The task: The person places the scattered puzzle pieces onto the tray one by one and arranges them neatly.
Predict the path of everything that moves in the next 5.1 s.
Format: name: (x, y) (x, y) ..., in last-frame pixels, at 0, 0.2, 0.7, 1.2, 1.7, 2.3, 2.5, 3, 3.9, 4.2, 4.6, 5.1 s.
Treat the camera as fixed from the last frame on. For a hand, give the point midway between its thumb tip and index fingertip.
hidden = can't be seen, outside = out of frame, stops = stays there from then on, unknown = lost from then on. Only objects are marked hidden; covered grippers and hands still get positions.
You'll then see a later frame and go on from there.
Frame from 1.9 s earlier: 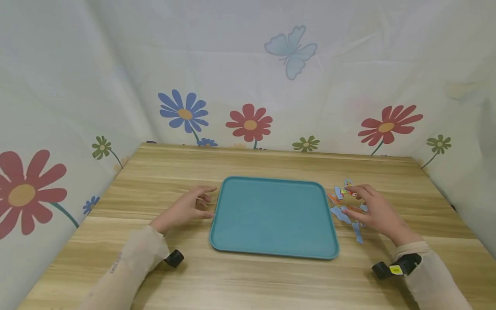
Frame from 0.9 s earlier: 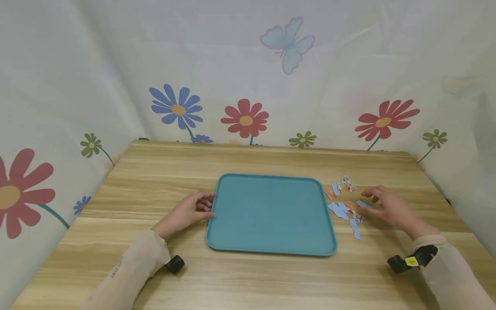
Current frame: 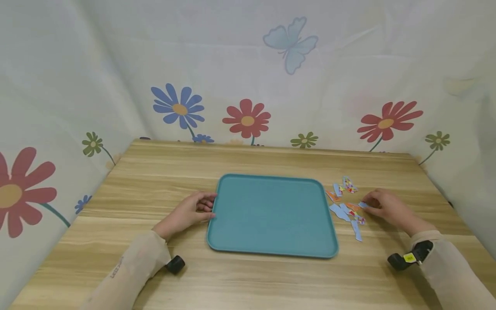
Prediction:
small light blue puzzle piece: (363, 205) (363, 205) (366, 202) (362, 191) (338, 185) (299, 185) (290, 185) (270, 187) (249, 196) stops
right hand: (355, 205) (354, 205) (359, 203) (354, 193) (331, 185) (296, 186) (285, 185) (265, 187) (246, 195) (244, 196) (244, 193) (248, 189)

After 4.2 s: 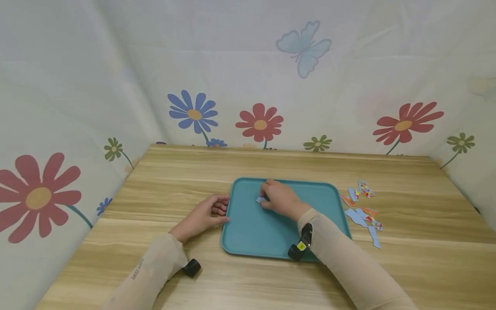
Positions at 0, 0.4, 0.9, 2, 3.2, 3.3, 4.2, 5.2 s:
right hand: (257, 198) (257, 196) (261, 191) (289, 185) (320, 194) (322, 195) (344, 201) (356, 208)

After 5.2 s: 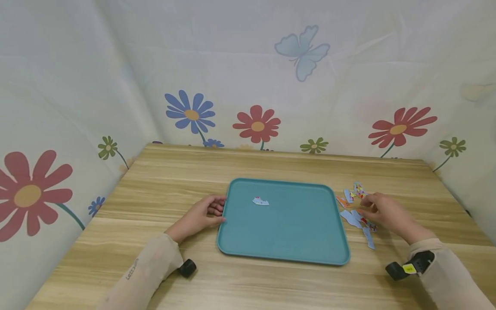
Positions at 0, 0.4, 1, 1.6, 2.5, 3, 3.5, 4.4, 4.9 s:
orange puzzle piece: (360, 210) (361, 210) (361, 210) (361, 210) (363, 210) (363, 207) (351, 198) (315, 192) (295, 195)
right hand: (352, 210) (353, 213) (354, 213) (355, 213) (359, 213) (356, 208) (343, 199) (309, 193) (288, 194)

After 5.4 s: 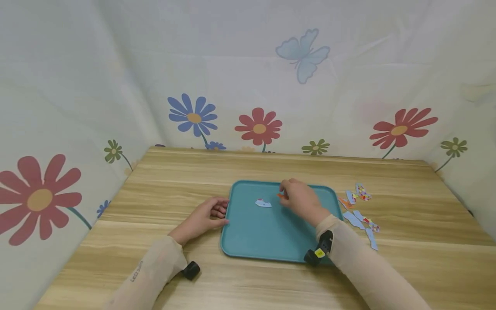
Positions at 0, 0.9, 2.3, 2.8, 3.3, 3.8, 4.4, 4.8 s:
right hand: (276, 196) (270, 199) (280, 191) (294, 193) (310, 199) (326, 208) (334, 213) (343, 218)

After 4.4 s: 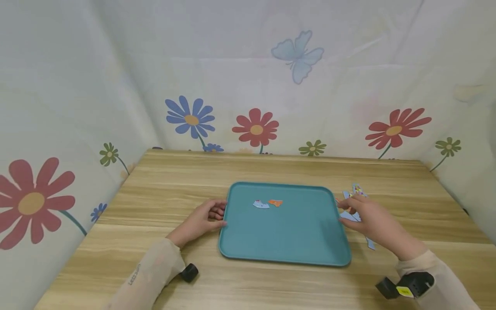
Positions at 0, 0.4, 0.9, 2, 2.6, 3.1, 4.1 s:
long light blue puzzle piece: (370, 244) (370, 244) (370, 244) (368, 236) (368, 235) (369, 235) (368, 228)
right hand: (332, 213) (341, 218) (349, 226) (359, 237) (359, 236) (359, 236) (359, 228)

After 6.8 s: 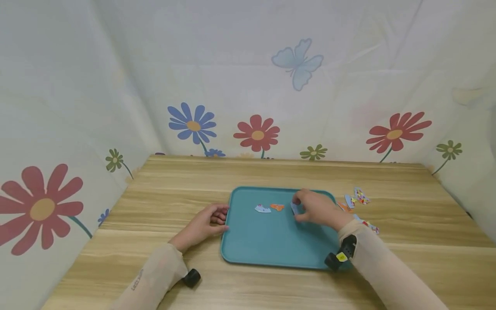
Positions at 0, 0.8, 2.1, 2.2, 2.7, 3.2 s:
right hand: (288, 209) (283, 210) (299, 198) (301, 198) (316, 198) (328, 206)

